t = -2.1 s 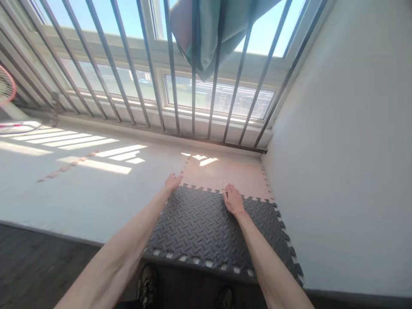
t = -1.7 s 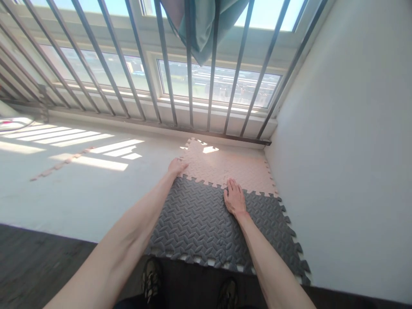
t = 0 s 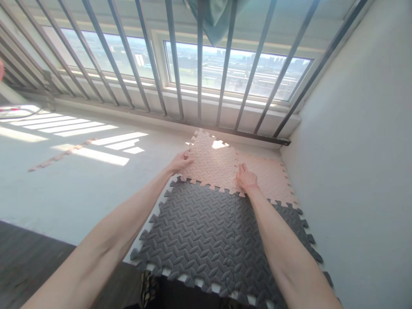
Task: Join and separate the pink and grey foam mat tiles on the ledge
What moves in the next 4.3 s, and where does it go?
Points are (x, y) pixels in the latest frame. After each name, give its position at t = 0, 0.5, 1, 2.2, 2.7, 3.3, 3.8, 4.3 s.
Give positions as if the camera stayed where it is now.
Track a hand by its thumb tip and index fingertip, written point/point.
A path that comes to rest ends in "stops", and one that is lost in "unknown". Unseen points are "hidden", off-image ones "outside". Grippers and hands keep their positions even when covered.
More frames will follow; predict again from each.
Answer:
pink foam mat tile: (212, 162) (212, 157) (210, 159) (189, 187) (92, 185) (90, 204) stops
grey foam mat tile: (192, 227) (192, 227) (192, 227) (192, 227) (192, 227) (192, 227) (194, 221) (195, 215)
right hand: (240, 173)/(240, 164) (242, 175)/(241, 170) (199, 216)/(201, 198) (213, 212)/(216, 202) (200, 286)/(204, 254) (200, 286)/(204, 253) (239, 251)/(239, 228) (239, 230)/(237, 213)

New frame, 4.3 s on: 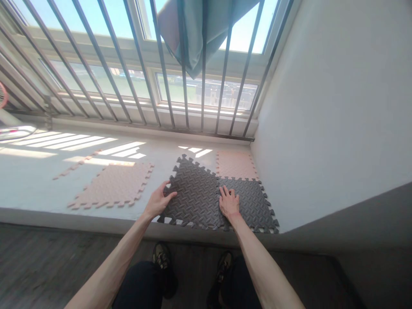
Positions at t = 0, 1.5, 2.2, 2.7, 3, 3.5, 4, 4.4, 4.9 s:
grey foam mat tile: (192, 193) hidden (125, 180) stops
pink foam mat tile: (236, 165) (236, 165) (236, 165) (237, 162) (238, 161) (239, 158) (243, 157) stops
right hand: (221, 196)/(220, 188) (228, 222)/(227, 213) (233, 234)/(231, 217) (225, 201)/(226, 189) (224, 200)/(227, 188) (227, 194)/(235, 184) (227, 194)/(235, 184) unknown

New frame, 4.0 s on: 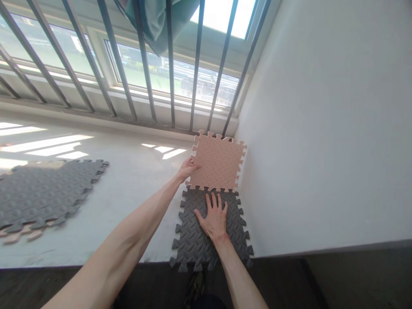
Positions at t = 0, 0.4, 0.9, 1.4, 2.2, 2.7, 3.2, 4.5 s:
pink foam mat tile: (217, 162) (218, 160) (218, 160) (219, 162) (216, 161) (216, 160) (218, 161) (135, 206)
left hand: (204, 165)/(200, 160) (205, 162)/(202, 155) (204, 163)/(200, 157) (203, 165)/(200, 160) (200, 164)/(197, 160) (204, 159)/(199, 155) (207, 144)/(200, 140) outside/(53, 231)

